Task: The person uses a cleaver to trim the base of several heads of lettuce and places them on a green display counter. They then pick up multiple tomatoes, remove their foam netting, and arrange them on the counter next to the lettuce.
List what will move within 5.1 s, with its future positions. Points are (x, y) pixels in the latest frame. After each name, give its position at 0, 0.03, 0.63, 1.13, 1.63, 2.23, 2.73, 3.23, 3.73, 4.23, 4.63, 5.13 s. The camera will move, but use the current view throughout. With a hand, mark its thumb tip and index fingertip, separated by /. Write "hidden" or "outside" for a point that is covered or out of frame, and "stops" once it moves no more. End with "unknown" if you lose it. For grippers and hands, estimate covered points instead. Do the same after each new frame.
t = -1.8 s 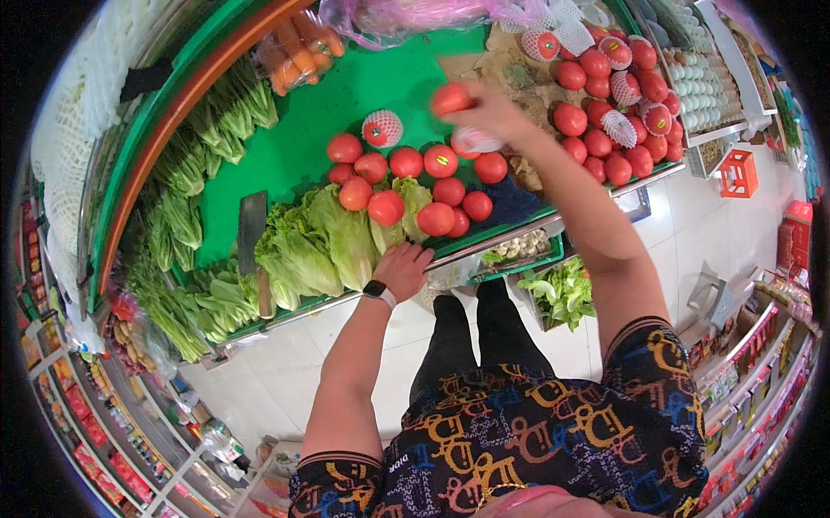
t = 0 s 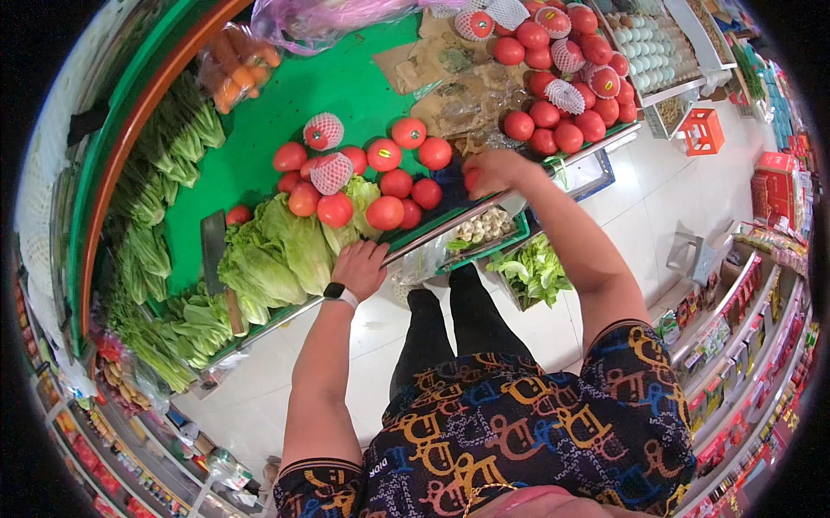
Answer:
red tomato: (475, 179) (483, 177) (515, 142) (494, 134) (464, 168) (472, 185) (475, 191) (425, 149) (281, 160) (290, 126) stops
red tomato: (517, 126) (517, 126) (456, 125) (418, 128) (393, 189) hidden hidden (381, 175) (298, 192) (251, 205) stops
white foam net: (564, 96) (564, 96) (564, 96) (564, 96) (564, 96) (564, 96) (564, 96) (564, 96) (564, 96) (563, 91) (551, 98) (531, 109)
red tomato: hidden hidden hidden hidden hidden hidden (539, 115) (539, 115) (539, 115) (545, 113) (540, 115) (538, 83)
right hand: (475, 197)/(471, 172) (482, 196)/(477, 175) (501, 139)/(507, 118) (520, 108)/(476, 101) (452, 140)/(435, 156) (445, 194)/(454, 184) (457, 209)/(467, 193) (406, 128)/(398, 150) (272, 193)/(279, 165) (541, 103)/(561, 77) (538, 98)/(546, 76) (565, 88)/(532, 72)

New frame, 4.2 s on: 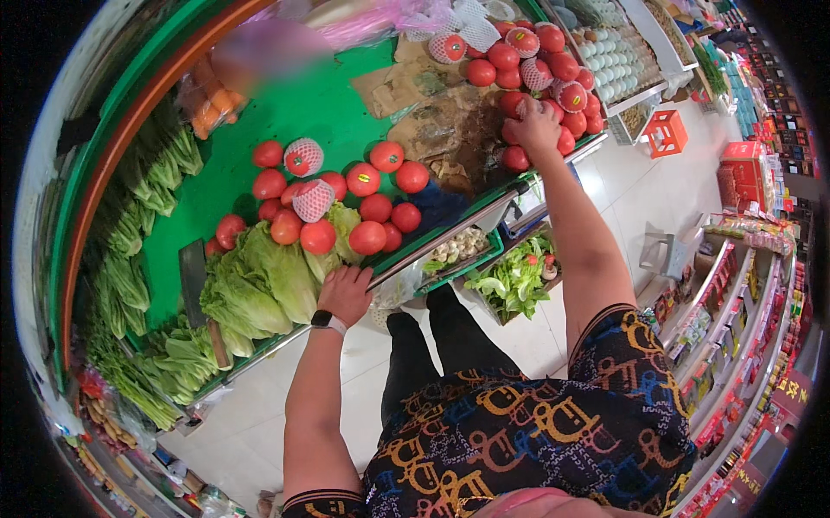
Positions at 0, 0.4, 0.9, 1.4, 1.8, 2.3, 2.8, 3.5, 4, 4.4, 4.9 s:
white foam net: (530, 107) (519, 115) (502, 128) (383, 178) (293, 174) stops
red tomato: (514, 131) (508, 133) (508, 102) (366, 154) (272, 192) stops
large blemished tomato: hidden hidden hidden hidden (539, 151) hidden hidden (529, 144) (505, 171) (507, 242) (505, 298)
red tomato: hidden hidden hidden (512, 130) (512, 130) (512, 130) (513, 131) (480, 155) (451, 185) (550, 274) (554, 255)
red tomato: (516, 158) (516, 158) (516, 158) (516, 158) (516, 158) (516, 158) (510, 158) (522, 181) (501, 207) (566, 292) (562, 277)
right hand: (509, 121)/(527, 95) (505, 116)/(512, 94) (534, 105)/(502, 92) (375, 153)/(360, 142) (294, 200)/(282, 165) (516, 179)/(502, 140) (515, 174)/(504, 143) (555, 129)/(493, 133) (538, 147)/(467, 161) (562, 258)/(546, 263) (558, 253)/(553, 246)

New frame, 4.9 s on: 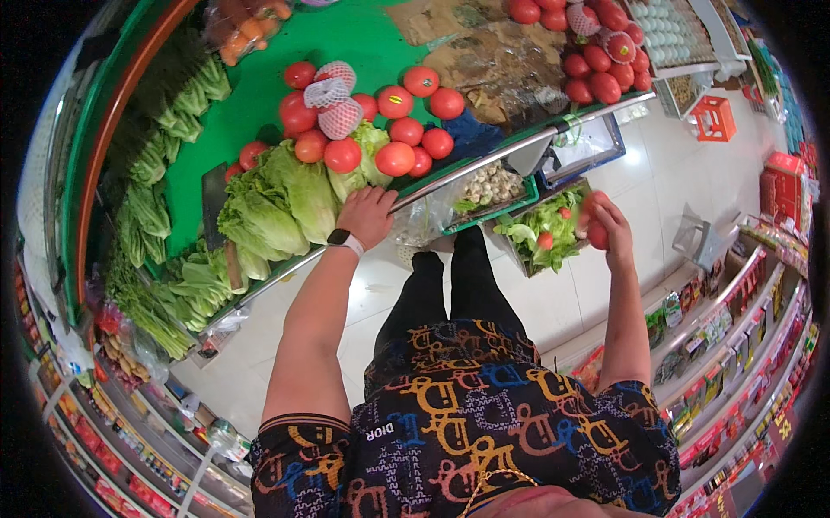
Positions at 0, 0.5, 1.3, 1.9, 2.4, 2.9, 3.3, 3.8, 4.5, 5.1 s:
red tomato: (593, 207) (377, 63) (394, 64) stops
red tomato: (598, 233) (525, 170) (369, 78) stops
netted tomato with yellow sticker: (620, 47) (620, 47) (621, 50) (616, 50) (651, 64) (480, 64) (283, 105) (267, 126) (252, 122) (252, 122)
red tomato: hidden hidden hidden (624, 73) (605, 59) (435, 112) (298, 94) hidden hidden hidden
red tomato: hidden hidden hidden hidden hidden hidden hidden (604, 63) (622, 68) (604, 54)
red tomato: hidden hidden hidden hidden hidden hidden hidden (585, 68) (585, 68) (522, 75)
right hand: (597, 207)/(593, 199) (358, 69)/(358, 64) (604, 47)/(640, 61) (610, 50)/(617, 63) (672, 84)/(623, 36) (515, 62)/(446, 51) (278, 117)/(293, 106) (274, 130)/(266, 104) (578, 85)/(582, 56) (614, 54)/(604, 45)

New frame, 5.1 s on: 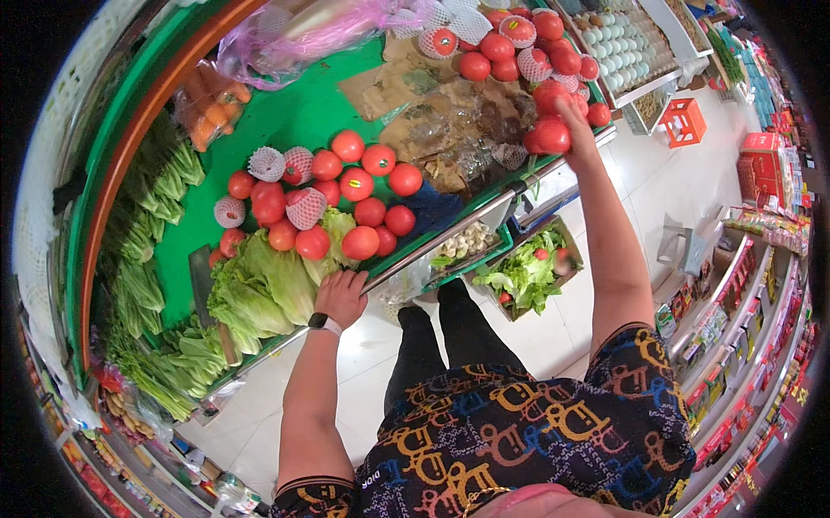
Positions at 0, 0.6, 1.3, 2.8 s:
red tomato: (552, 98) (412, 154) (229, 207) (238, 203)
red tomato: (552, 136) (435, 207) (249, 237) (250, 234)
red tomato: (470, 142) (385, 183) hidden (267, 195)
red tomato: hidden (553, 130) (553, 130) (538, 110)
right hand: (562, 98)/(553, 88) (443, 143)/(376, 161) (238, 226)/(230, 204) (525, 106)/(555, 114)

